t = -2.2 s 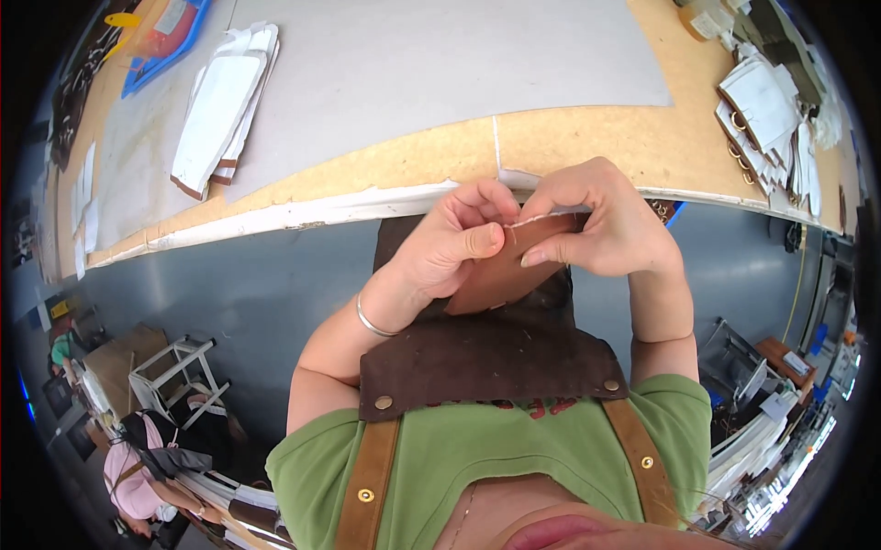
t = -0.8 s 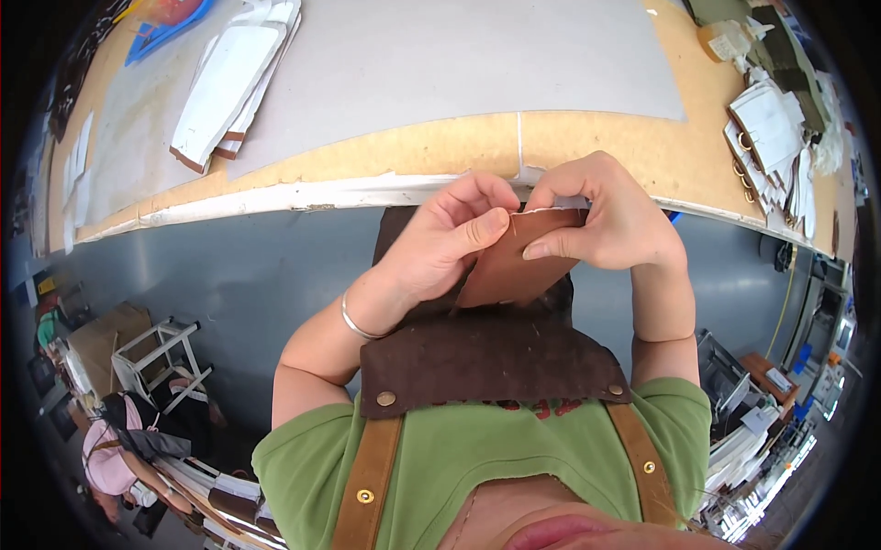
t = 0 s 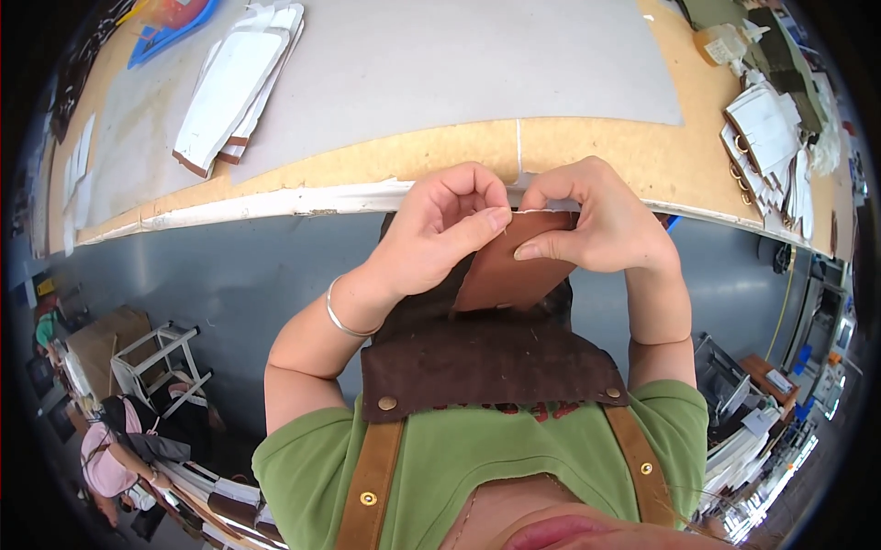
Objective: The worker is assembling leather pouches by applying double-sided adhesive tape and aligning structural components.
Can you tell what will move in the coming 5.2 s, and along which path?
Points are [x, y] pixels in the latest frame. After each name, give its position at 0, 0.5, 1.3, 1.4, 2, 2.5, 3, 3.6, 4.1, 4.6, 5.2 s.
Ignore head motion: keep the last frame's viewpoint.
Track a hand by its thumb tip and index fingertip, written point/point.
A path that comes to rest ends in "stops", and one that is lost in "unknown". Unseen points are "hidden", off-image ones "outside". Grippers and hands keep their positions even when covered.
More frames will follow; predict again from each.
brown leather panel with white backing and ring: [512, 264] [510, 264] [511, 269] [511, 269] [511, 267] [539, 247] [560, 266] stops
left hand: [506, 219]/[505, 212] [505, 217]/[503, 209] [501, 222]/[502, 219] [501, 221]/[502, 218] [507, 221]/[501, 220] [533, 255]/[526, 220] [535, 274]/[527, 252] stops
right hand: [527, 254]/[536, 226] [524, 255]/[535, 224] [525, 258]/[538, 230] [525, 258]/[538, 230] [526, 258]/[541, 232] [555, 240]/[565, 212] [587, 236]/[580, 226] [582, 242]/[573, 229] [579, 239]/[573, 235] [587, 243]/[584, 235] [580, 238]/[566, 231]

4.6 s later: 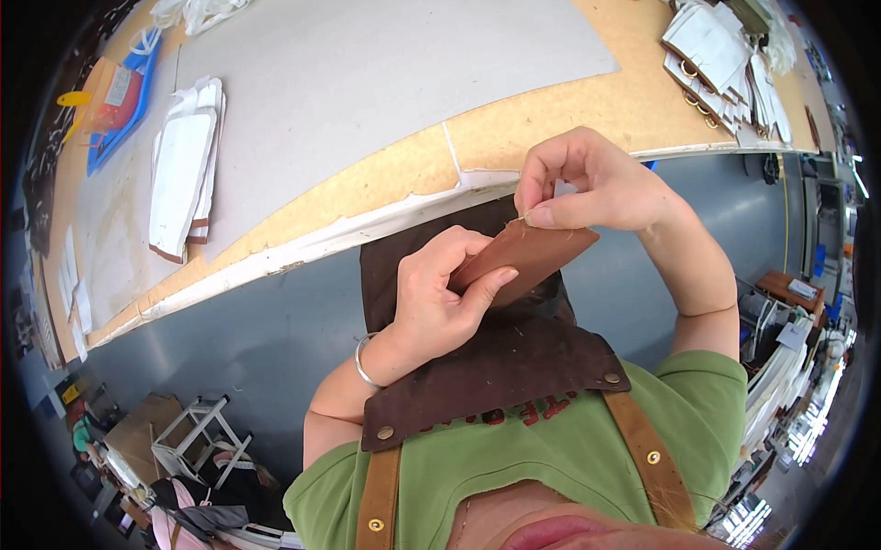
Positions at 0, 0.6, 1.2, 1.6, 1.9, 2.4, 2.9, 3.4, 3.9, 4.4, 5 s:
brown leather panel with white backing and ring: [524, 258] [521, 259] [524, 263] [524, 262] [526, 264] [524, 260] [499, 251] [497, 256] [468, 180] [475, 230] [476, 254]
left hand: [509, 268]/[498, 256] [504, 269]/[492, 255] [504, 274]/[491, 263] [505, 273]/[489, 260] [508, 274]/[492, 262] [507, 269]/[493, 257] [487, 258]/[469, 246] [487, 259]/[470, 246] [418, 191]/[395, 173] [441, 194]/[442, 156] [445, 217]/[439, 204]
right hand: [539, 225]/[535, 218] [533, 221]/[518, 218] [533, 231]/[523, 226] [537, 225]/[522, 225] [534, 227]/[518, 229] [533, 221]/[518, 224] [524, 231]/[498, 193] [517, 219]/[496, 207] [514, 185]/[515, 105] [506, 231]/[503, 203] [497, 257]/[493, 223]

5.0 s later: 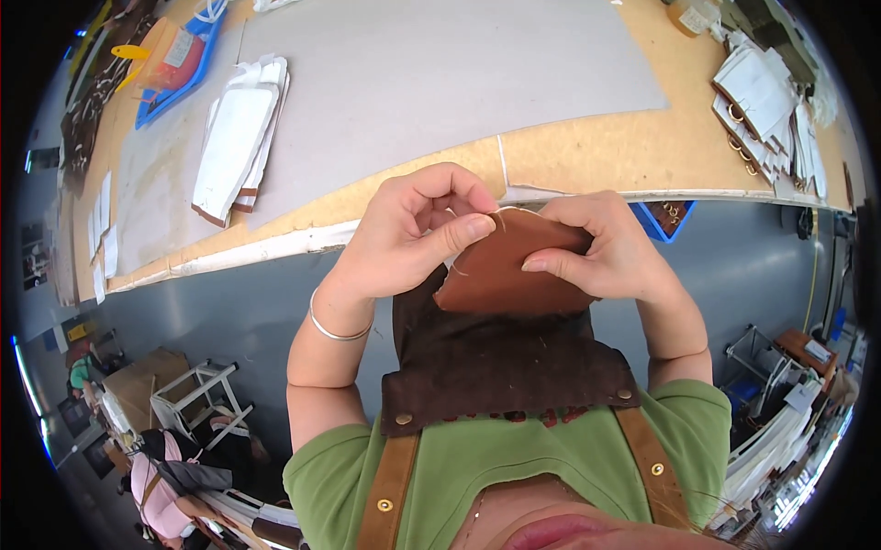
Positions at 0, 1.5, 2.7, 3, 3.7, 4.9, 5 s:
brown leather panel with white backing and ring: [513, 264] [493, 294] [483, 301] [479, 303] [477, 307] [482, 246] [479, 242]
left hand: [491, 225]/[487, 212] [476, 262]/[479, 253] [466, 272]/[474, 264] [467, 280]/[463, 271] [470, 280]/[462, 278] [447, 247]/[433, 199] [444, 246]/[432, 201]
right hand: [532, 270]/[533, 238] [510, 302]/[530, 272] [500, 309]/[517, 281] [499, 307]/[516, 279] [495, 311]/[511, 284] [536, 215]/[536, 212] [533, 216]/[533, 213]

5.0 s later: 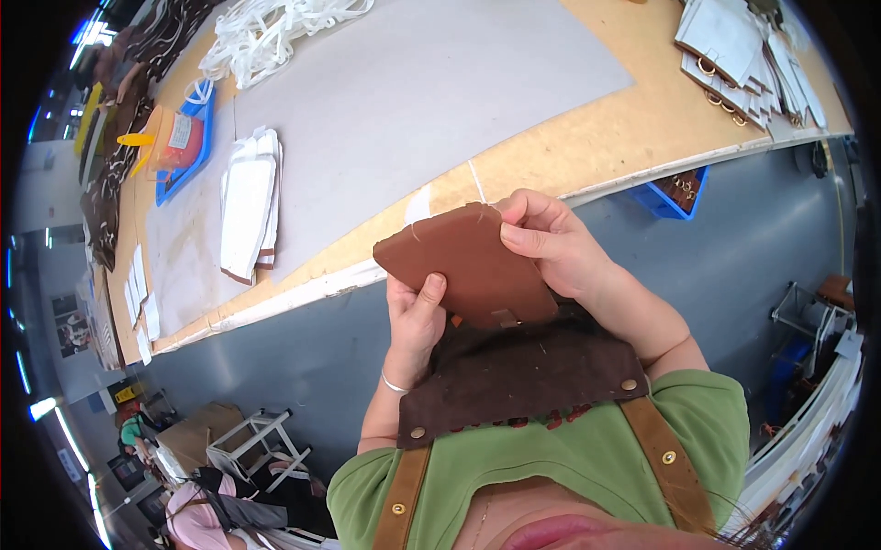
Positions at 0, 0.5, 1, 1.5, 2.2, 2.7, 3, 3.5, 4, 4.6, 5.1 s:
brown leather panel with white backing and ring: [468, 264] [476, 280] [486, 285] [500, 286] [502, 291] [512, 288] [511, 285] hidden hidden [460, 176] [432, 128]
pink template card: hidden hidden hidden hidden hidden hidden hidden [509, 251] [485, 177] [513, 177] [479, 132]
left hand: [439, 273]/[424, 234] [449, 287]/[437, 250] [461, 296]/[448, 258] [478, 302]/[459, 264] [479, 305]/[465, 272] [490, 299]/[477, 270] [491, 297]/[477, 266] [490, 278]/[500, 273] [384, 167]/[388, 141] [374, 166]/[414, 149] [415, 215]/[396, 154]
right hand: [508, 229]/[509, 227] [530, 250]/[518, 238] [536, 253]/[530, 249] [563, 247]/[555, 244] [568, 254]/[561, 256] [572, 250]/[572, 247] [568, 243]/[573, 245] [642, 138]/[581, 131] [569, 191]/[569, 132] [551, 206]/[560, 130] [589, 138]/[624, 53]

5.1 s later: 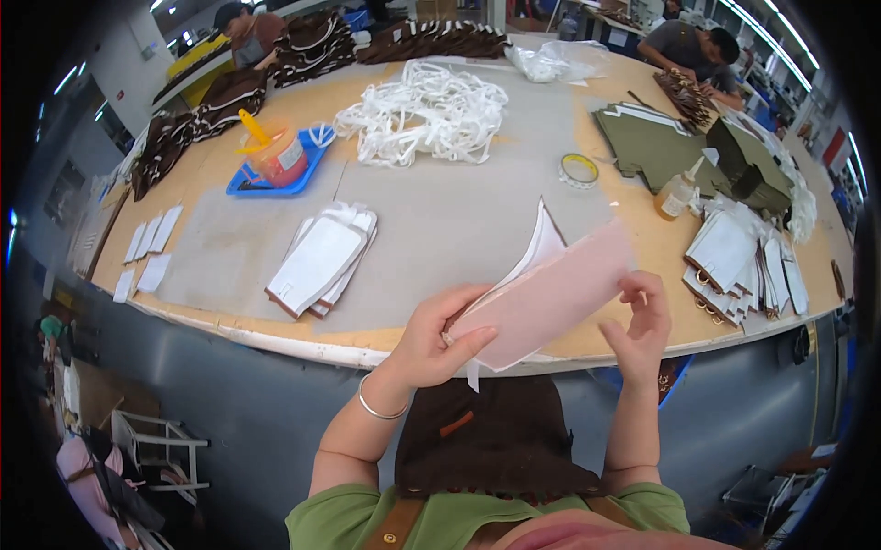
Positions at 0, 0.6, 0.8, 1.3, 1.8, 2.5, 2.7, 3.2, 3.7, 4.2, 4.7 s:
brown leather panel with white backing and ring: [523, 282] [537, 277] [520, 285] [502, 261] [420, 226] [515, 327] [516, 332] [506, 332] [505, 332] [491, 339] [489, 345]
pink template card: [544, 296] [544, 282] [528, 293] [533, 284] [624, 244] [591, 239] stops
left hand: [490, 330]/[493, 288] [512, 367]/[506, 280] [532, 366]/[519, 292] [474, 268]/[467, 240] [375, 213]/[367, 201] [471, 399]/[477, 394] [463, 383]/[477, 384] [473, 393]/[475, 390] [438, 378]/[452, 380] [430, 388]/[441, 382] [435, 396]/[439, 393]
right hand: [604, 319]/[643, 269] [593, 319]/[590, 291] [583, 319]/[571, 291] [582, 321]/[574, 293] [657, 296]/[621, 283] [554, 384]/[542, 378] [565, 385]/[555, 374] [545, 392]/[540, 379] [547, 389]/[540, 385] [536, 418]/[537, 401] [489, 287]/[501, 266]

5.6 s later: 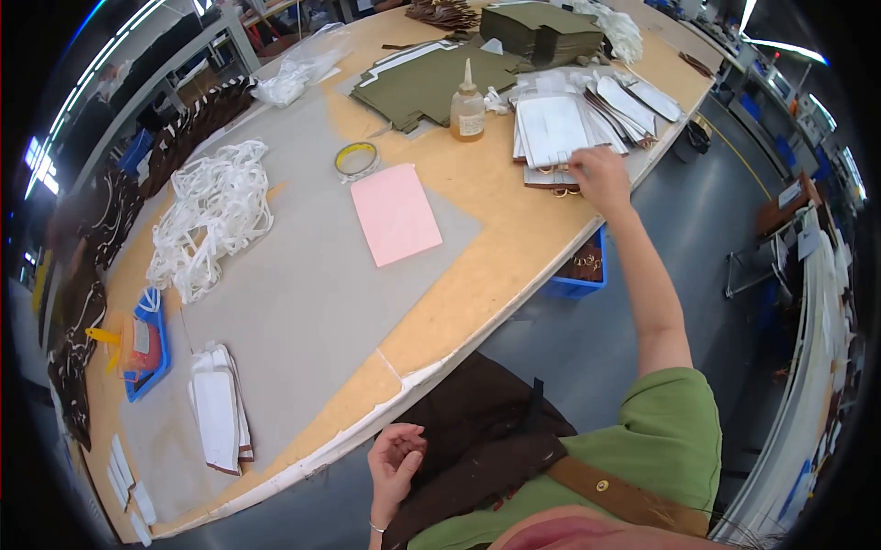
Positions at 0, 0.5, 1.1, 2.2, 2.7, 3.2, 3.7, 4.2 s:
brown leather panel with white backing and ring: [556, 131] [537, 134] stops
tangled bundle of white strips: [211, 217] [211, 217] [203, 221] [201, 216] [208, 183] [214, 185] [229, 202] [220, 204]
left hand: [417, 453]/[408, 429] [356, 416]/[350, 401] [226, 260]/[196, 249] [218, 260]/[199, 251] [209, 258]/[185, 228] [206, 271]/[184, 260] [226, 261]/[207, 239] [249, 247]/[225, 214]
right hand: [576, 163]/[572, 153] [426, 267]/[409, 265] [261, 244]/[252, 235] [197, 239]/[200, 243] [256, 211]/[269, 211] [281, 181]/[302, 178] [315, 207]/[312, 190] [266, 216]/[277, 207]

